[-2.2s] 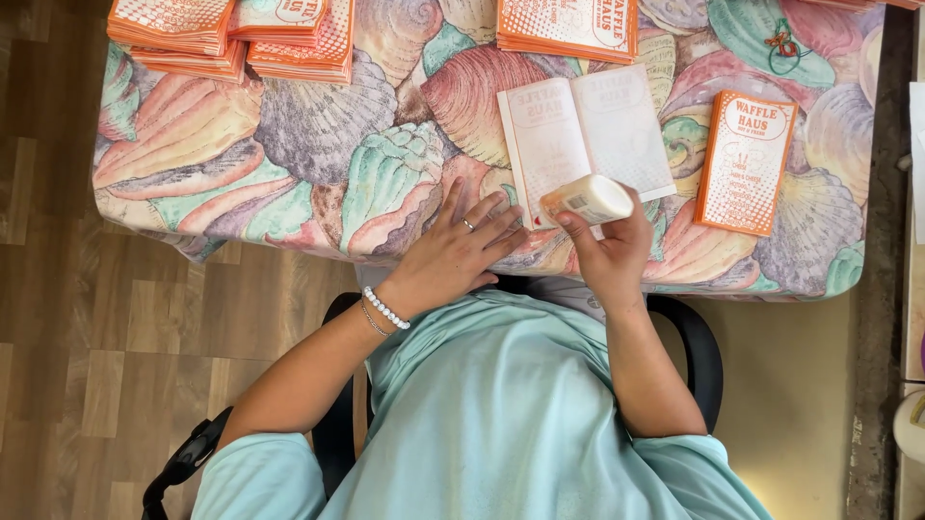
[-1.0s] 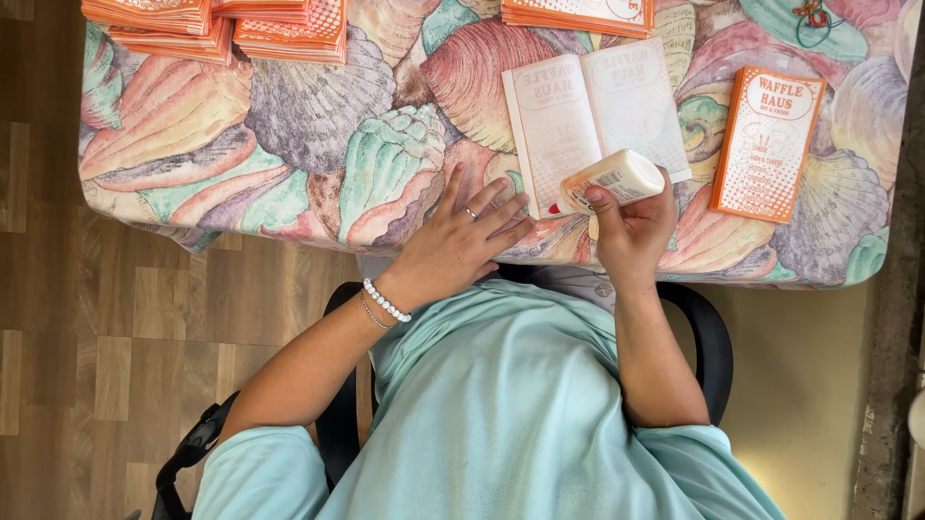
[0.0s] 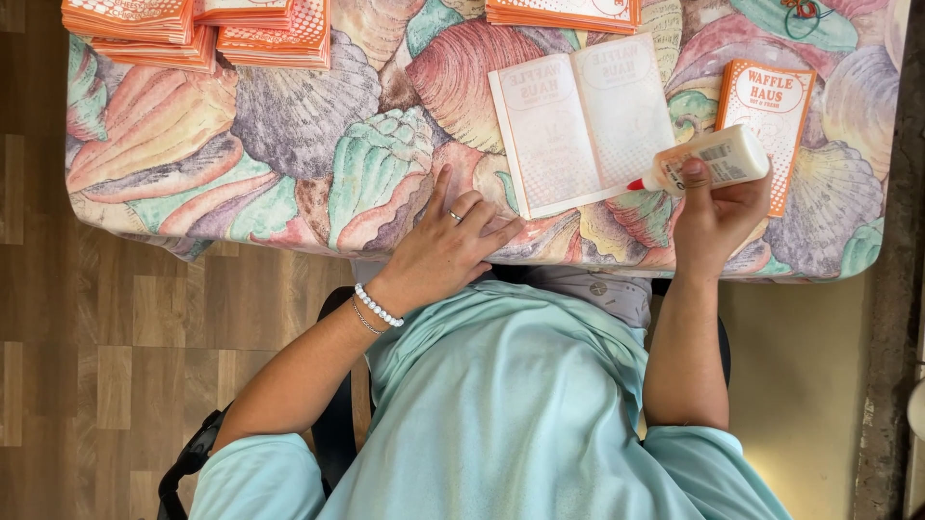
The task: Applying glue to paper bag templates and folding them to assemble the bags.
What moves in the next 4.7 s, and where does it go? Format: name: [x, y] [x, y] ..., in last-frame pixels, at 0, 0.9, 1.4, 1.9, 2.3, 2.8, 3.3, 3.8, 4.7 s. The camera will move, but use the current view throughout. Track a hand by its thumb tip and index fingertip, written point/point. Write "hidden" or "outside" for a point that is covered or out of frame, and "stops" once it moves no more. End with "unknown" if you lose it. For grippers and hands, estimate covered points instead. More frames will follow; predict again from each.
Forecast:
white glue bottle with red tip: [708, 160] [693, 159] [551, 159] [516, 120] [487, 87] [477, 36] [465, 7] [709, 33] [889, 227]
orange and white paper bag: [582, 124] [582, 124] [582, 124] [582, 124] [582, 124] [582, 124] [582, 124] [582, 124] [589, 154]
left hand: [484, 268]/[520, 222] [486, 267]/[520, 222] [480, 262]/[513, 225] [487, 244]/[510, 222] [484, 240]/[515, 220] [482, 241]/[514, 220] [479, 240]/[513, 221] [513, 284]/[531, 212] [550, 132]/[588, 53]
right hand: [693, 157]/[726, 150] [693, 163]/[730, 143] [569, 169]/[591, 147] [551, 133]/[574, 113] [537, 99]/[562, 80] [525, 47]/[550, 35] outside/[539, 5] [808, 44]/[795, 43] [872, 229]/[876, 255]

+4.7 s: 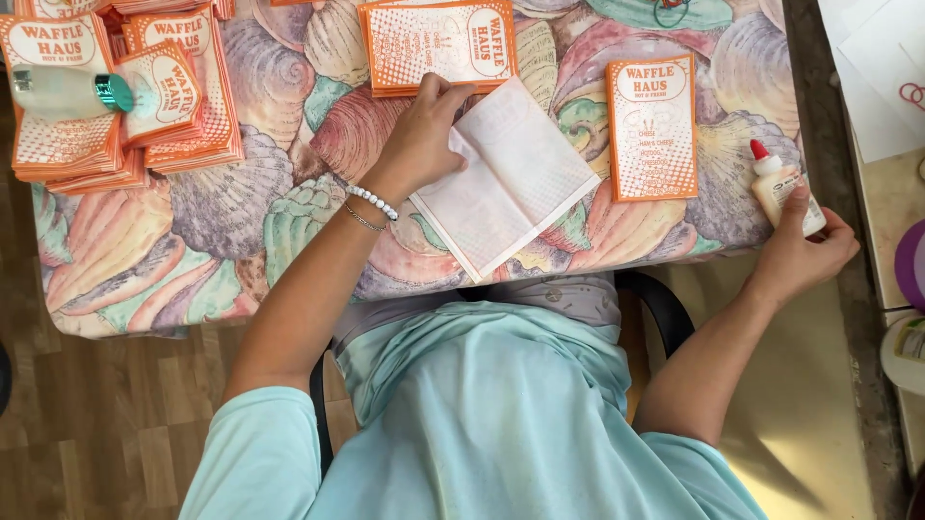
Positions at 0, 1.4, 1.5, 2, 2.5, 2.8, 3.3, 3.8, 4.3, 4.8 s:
white glue bottle with red tip: [785, 194] [763, 197] [771, 217] stops
orange and white paper bag: [503, 178] [474, 234] [470, 247] [408, 261] [440, 244] [500, 252] [507, 262] [506, 271] [509, 270] [505, 279]
left hand: [460, 167]/[473, 91] [428, 207]/[446, 208] [421, 248]/[433, 257] [335, 220]/[378, 237] [415, 244]/[408, 185] [462, 228]/[461, 218] [470, 231]/[471, 215] [468, 234]/[466, 226] [490, 239]/[487, 224] [496, 258]/[493, 248]
right hand: [804, 189]/[818, 213] [788, 191]/[813, 187] [794, 192]/[815, 182] [511, 251]/[520, 148] [497, 240]/[506, 127] [530, 249]/[627, 134] [550, 233]/[630, 162] [550, 229]/[630, 153] [538, 232]/[611, 156] [514, 255]/[597, 160]

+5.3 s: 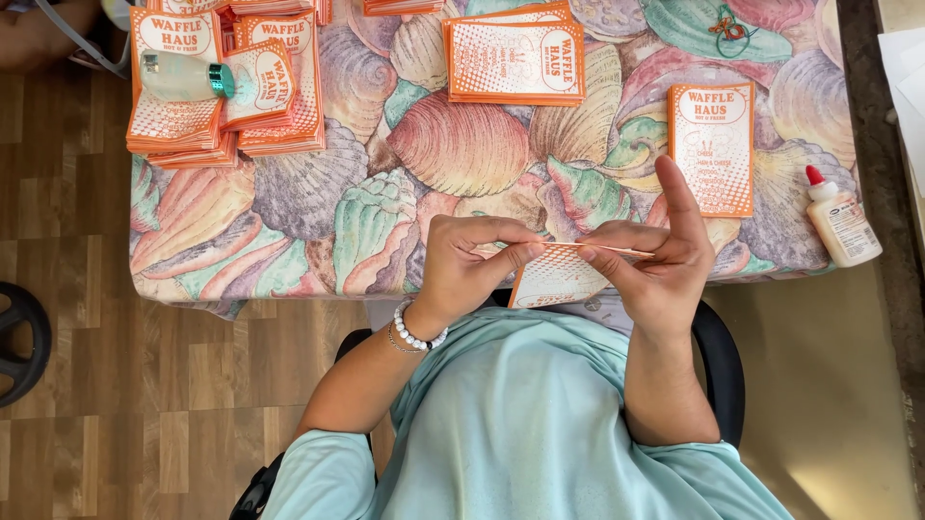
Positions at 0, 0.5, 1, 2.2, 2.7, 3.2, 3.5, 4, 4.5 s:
orange and white paper bag: [564, 273] [567, 287] [549, 275] [502, 244] [540, 220] [569, 240] [571, 248] [569, 245] [563, 241]
left hand: [541, 246]/[539, 237] [557, 248]/[557, 241] [523, 233]/[521, 237] [455, 210]/[452, 206] [450, 219]/[445, 200] [498, 210]/[496, 201] [496, 215]/[494, 214] [486, 214]/[481, 196] [478, 212]/[476, 211]
right hand: [579, 253]/[666, 162] [589, 252]/[679, 164] [729, 208]/[708, 219] [779, 171]/[744, 189] [598, 221]/[642, 181] [640, 217]/[685, 174] [640, 216]/[689, 184] [659, 216]/[705, 182] [654, 207]/[693, 170]

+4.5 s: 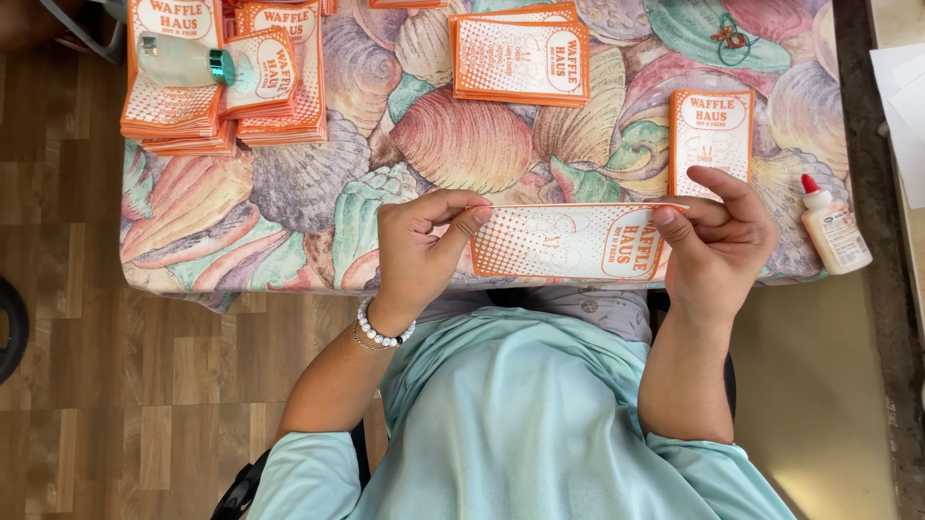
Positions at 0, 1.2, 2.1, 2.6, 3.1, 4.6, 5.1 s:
orange and white paper bag: [569, 240] [538, 237] [543, 249] [513, 257] [486, 232] [642, 290] [720, 149]
left hand: [486, 208]/[484, 207] [477, 214]/[481, 218] [466, 221]/[467, 225] [492, 223]/[494, 227] [419, 190]/[422, 193] [567, 273]/[581, 277] [619, 166]/[617, 178]
right hand: [659, 208]/[699, 173] [595, 214]/[600, 219] [627, 213]/[683, 161] [526, 217]/[517, 230] [630, 202]/[620, 181] [672, 289]/[630, 253] [768, 129]/[776, 124]

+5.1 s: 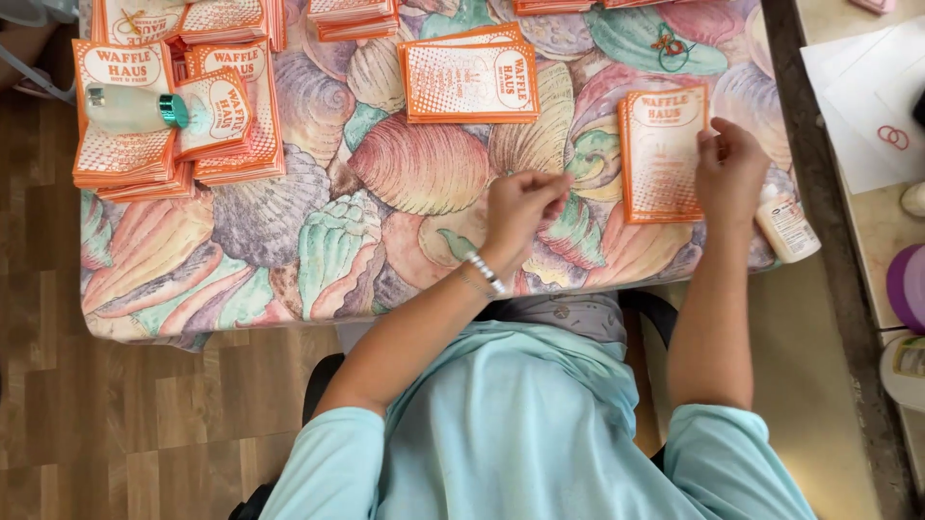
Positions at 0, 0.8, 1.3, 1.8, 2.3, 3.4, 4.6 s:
stack of orange Waffle Haus bags: [663, 157] [689, 133] [645, 138] [655, 142] [567, 226] [574, 214] [608, 65]
left hand: [568, 177]/[567, 189] [629, 155]/[643, 133] [593, 171]/[599, 160] [585, 182]/[589, 180] [531, 202]/[519, 227] [499, 184]/[513, 184] [454, 134]/[458, 15]
right hand: [708, 130]/[717, 125] [664, 164]/[702, 121] [635, 174]/[662, 128] [638, 184]/[689, 137] [578, 197]/[590, 204] [616, 219]/[652, 159] [609, 85]/[632, 41]

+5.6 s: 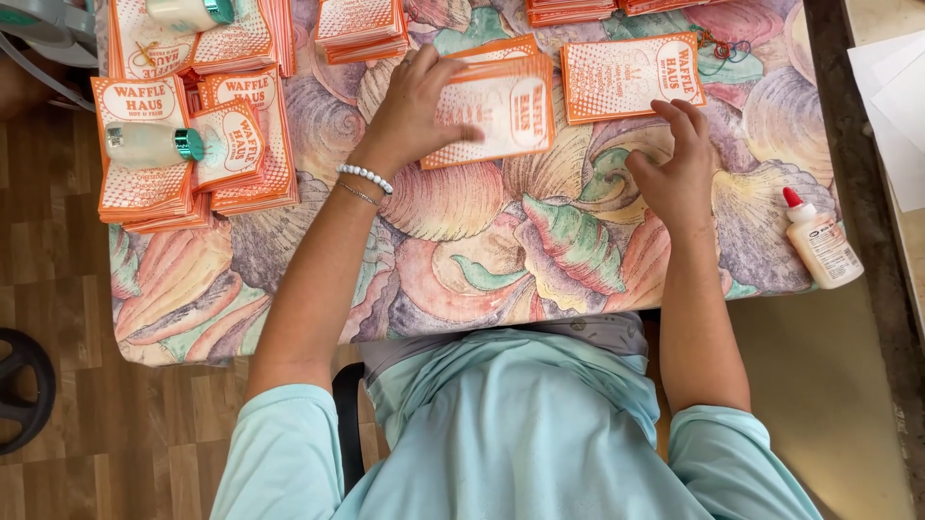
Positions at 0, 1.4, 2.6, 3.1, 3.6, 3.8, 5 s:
Waffle Haus bag template: hidden [526, 242] [550, 240] [544, 258] stops
Waffle Haus bag template: [487, 118] [578, 221] [669, 220] stops
Waffle Haus bag template: hidden hidden hidden hidden [542, 199] [514, 215] [390, 248]
Waffle Haus bag template: hidden hidden hidden hidden [531, 186] [473, 201] [313, 265]
left hand: [490, 144]/[466, 68] [479, 264]/[458, 217] [519, 301]/[514, 250] [435, 136]/[444, 151] [512, 272]/[515, 255] [447, 259]/[408, 223] [333, 282]/[318, 245]
right hand: [644, 157]/[651, 108] [588, 221]/[608, 170] [545, 291]/[575, 222] [626, 280]/[643, 265] [534, 204]/[550, 173] [499, 228]/[511, 195] [392, 266]/[402, 211]

